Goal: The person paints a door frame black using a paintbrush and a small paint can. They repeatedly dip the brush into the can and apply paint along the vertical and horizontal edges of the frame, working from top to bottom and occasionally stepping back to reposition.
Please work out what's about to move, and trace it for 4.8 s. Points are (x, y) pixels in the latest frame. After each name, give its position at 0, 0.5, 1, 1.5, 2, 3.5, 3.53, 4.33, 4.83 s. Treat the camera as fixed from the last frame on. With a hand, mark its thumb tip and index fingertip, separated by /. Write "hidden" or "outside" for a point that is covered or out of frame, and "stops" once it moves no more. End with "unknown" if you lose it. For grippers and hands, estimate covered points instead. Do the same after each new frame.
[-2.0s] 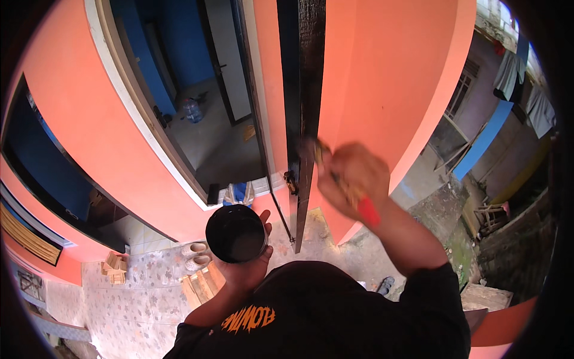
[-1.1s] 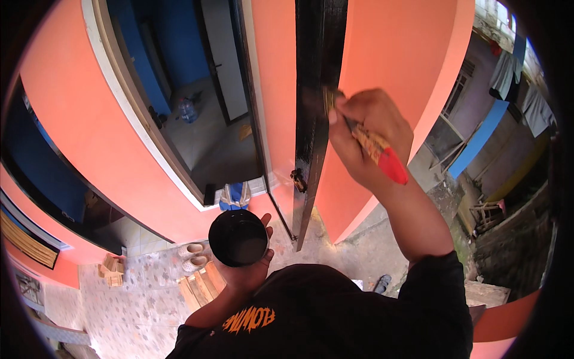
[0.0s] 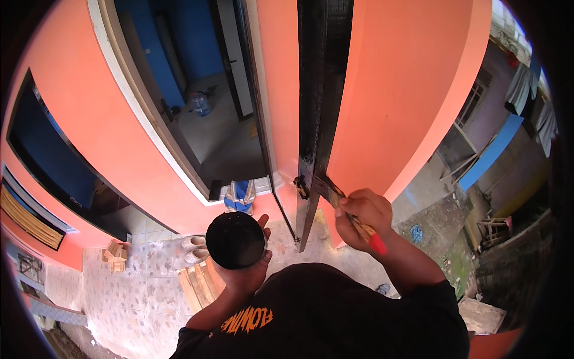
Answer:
paintbrush with red-tipped handle: (350, 214) (398, 81) (416, 35) (367, 157) (363, 187) (376, 38) (369, 92) (375, 207) (393, 211)
small can of black paint: (236, 241) (247, 239) (250, 239) (243, 240) (253, 238) (241, 256) (240, 258) (200, 240) (181, 247)
left hand: (214, 243)/(241, 217) (224, 243)/(251, 216) (224, 245)/(251, 216) (217, 249)/(241, 219) (228, 245)/(251, 216) (222, 268)/(239, 239) (220, 266)/(238, 236) (184, 239)/(213, 217) (172, 239)/(197, 220)
right hand: (339, 206)/(347, 210) (373, 79)/(383, 73) (381, 28)/(386, 15) (358, 161)/(352, 150) (364, 186)/(352, 183) outside (358, 30)/(365, 41) (368, 208)/(376, 207) (394, 221)/(407, 210)

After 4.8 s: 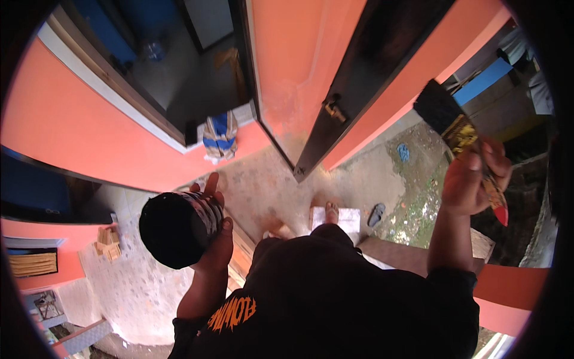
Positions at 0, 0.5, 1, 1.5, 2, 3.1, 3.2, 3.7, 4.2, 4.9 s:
paintbrush with red-tipped handle: (469, 148) (422, 170) (384, 218) (412, 226) (409, 232) (418, 285) (407, 282) (396, 273) (395, 263) (402, 261)
small can of black paint: (181, 228) (180, 248) (253, 267) (306, 270) (322, 253) (355, 254) (355, 256) (357, 257) (356, 256) (353, 246)
left hand: (165, 223)/(191, 183) (170, 237)/(191, 199) (240, 267)/(253, 235) (289, 280)/(308, 253) (303, 267)/(325, 239) (329, 272)/(345, 243) (328, 273)/(344, 242) (330, 275)/(344, 243) (330, 276)/(344, 245) (328, 264)/(342, 239)
right hand: (471, 159)/(485, 150) (436, 193)/(446, 163) (380, 220)/(387, 215) (412, 228)/(418, 218) (408, 236)/(415, 224) (407, 290)/(411, 287) (394, 290)/(397, 289) (384, 283)/(388, 280) (390, 270)/(389, 262) (394, 269)/(395, 263)

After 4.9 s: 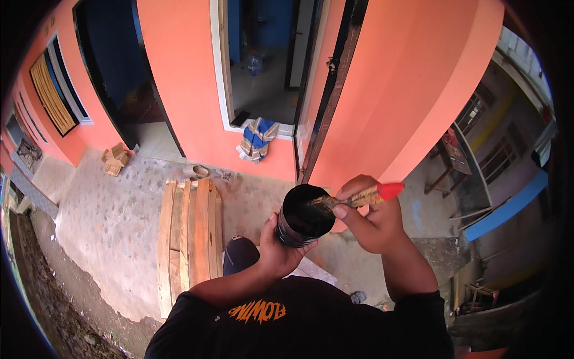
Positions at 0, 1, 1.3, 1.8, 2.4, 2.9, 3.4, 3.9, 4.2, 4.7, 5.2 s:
paintbrush with red-tipped handle: (350, 202) (365, 202) (367, 195) (356, 164) (369, 135) (373, 111) (346, 144) (352, 107) (356, 116) (347, 134) (388, 51)
small can of black paint: (306, 216) (312, 218) (311, 215) (303, 181) (290, 139) (265, 145) (259, 145) (257, 144) (260, 144) (263, 141) (266, 142)
left hand: (269, 210)/(300, 207) (279, 213)/(310, 210) (282, 209)/(310, 207) (279, 171)/(307, 175) (270, 128)/(300, 134) (248, 137)/(279, 139) (244, 138)/(273, 141) (244, 136)/(273, 139) (245, 136)/(275, 139) (248, 134)/(278, 137) (250, 134)/(281, 138)
right hand: (336, 209)/(340, 199) (357, 206)/(363, 196) (369, 193)/(372, 185) (365, 162)/(367, 157) (381, 137)/(381, 131) (364, 116)/(383, 114) (341, 140)/(348, 140) (347, 103)/(354, 102) (350, 112)/(356, 111) (343, 131)/(348, 130) (375, 47)/(384, 48)

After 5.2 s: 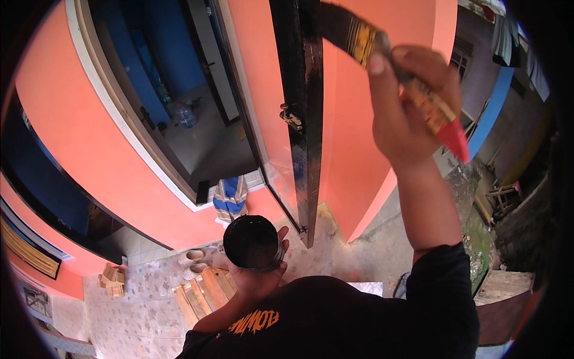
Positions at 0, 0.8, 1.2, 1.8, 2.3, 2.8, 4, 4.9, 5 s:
paintbrush with red-tipped handle: (391, 68) (383, 54) (370, 105) (367, 168) (390, 40) (384, 29) (355, 165) (377, 92) (371, 2)
small can of black paint: (252, 243) (254, 239) (258, 239) (260, 242) (259, 240) (266, 238) (262, 242) stops
left hand: (228, 245)/(264, 226) (231, 240)/(268, 225) (235, 238)/(269, 223) (238, 239)/(270, 225) (237, 240)/(273, 228) (242, 236)/(277, 223) stops
right hand: (362, 66)/(382, 65) (362, 48)/(383, 42) (350, 103)/(364, 103) (352, 163)/(362, 160) (365, 35)/(379, 32) (357, 31)/(372, 30) (342, 154)/(351, 154) (351, 95)/(360, 89) (346, 1)/outside

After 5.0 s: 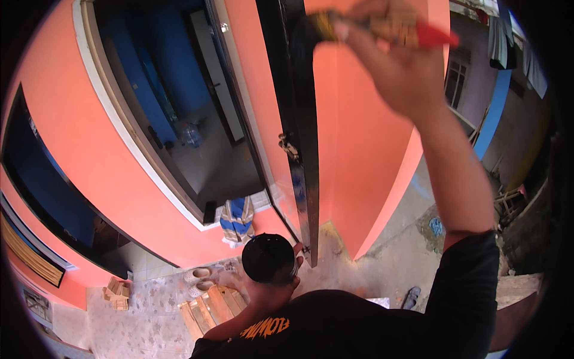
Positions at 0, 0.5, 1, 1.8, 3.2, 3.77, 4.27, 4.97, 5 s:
paintbrush with red-tipped handle: (372, 30) (342, 186) (385, 136) (441, 259) outside (340, 338) outside outside outside
small can of black paint: (269, 259) (272, 255) (269, 261) (287, 300) (336, 350) (319, 344) (307, 348) stops
left hand: (251, 256)/(286, 245) (250, 255)/(281, 242) (248, 257)/(279, 243) (263, 314)/(297, 283) outside/(323, 334) (279, 357)/(305, 328) (266, 358)/(297, 330) (270, 357)/(302, 339) (269, 358)/(301, 340)
right hand: (349, 30)/(360, 27) (334, 184)/(340, 183) (363, 142)/(372, 141) (438, 259)/(443, 255) outside (339, 337)/(336, 324) outside outside/(338, 357) outside

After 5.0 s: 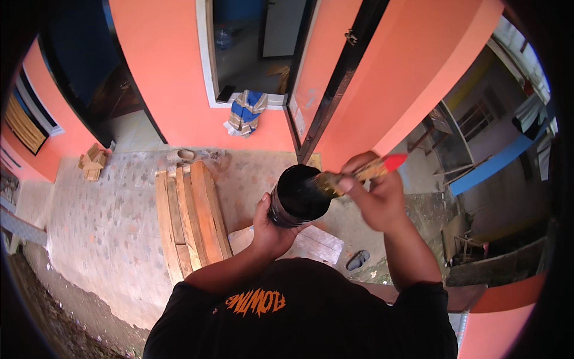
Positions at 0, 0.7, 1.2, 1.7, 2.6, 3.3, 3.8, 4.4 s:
paintbrush with red-tipped handle: (353, 178) (352, 185) (356, 130) (337, 147) (344, 128) (337, 132) (324, 156) (329, 145)
small can of black paint: (299, 196) (293, 197) (277, 208) (268, 214) (273, 222) (274, 224) (275, 222) (280, 227)
left hand: (261, 189)/(294, 184) (263, 194)/(291, 187) (267, 198)/(288, 187) (267, 203)/(281, 194) (272, 208)/(285, 199) (260, 205)/(285, 200) (266, 207)/(285, 199) (259, 209)/(290, 203)
right hand: (342, 180)/(344, 170) (367, 178)/(361, 177) (350, 136)/(363, 135) (333, 145)/(341, 144) (337, 127)/(343, 126) (332, 132)/(337, 131) (322, 156)/(326, 154) (328, 145)/(332, 144)

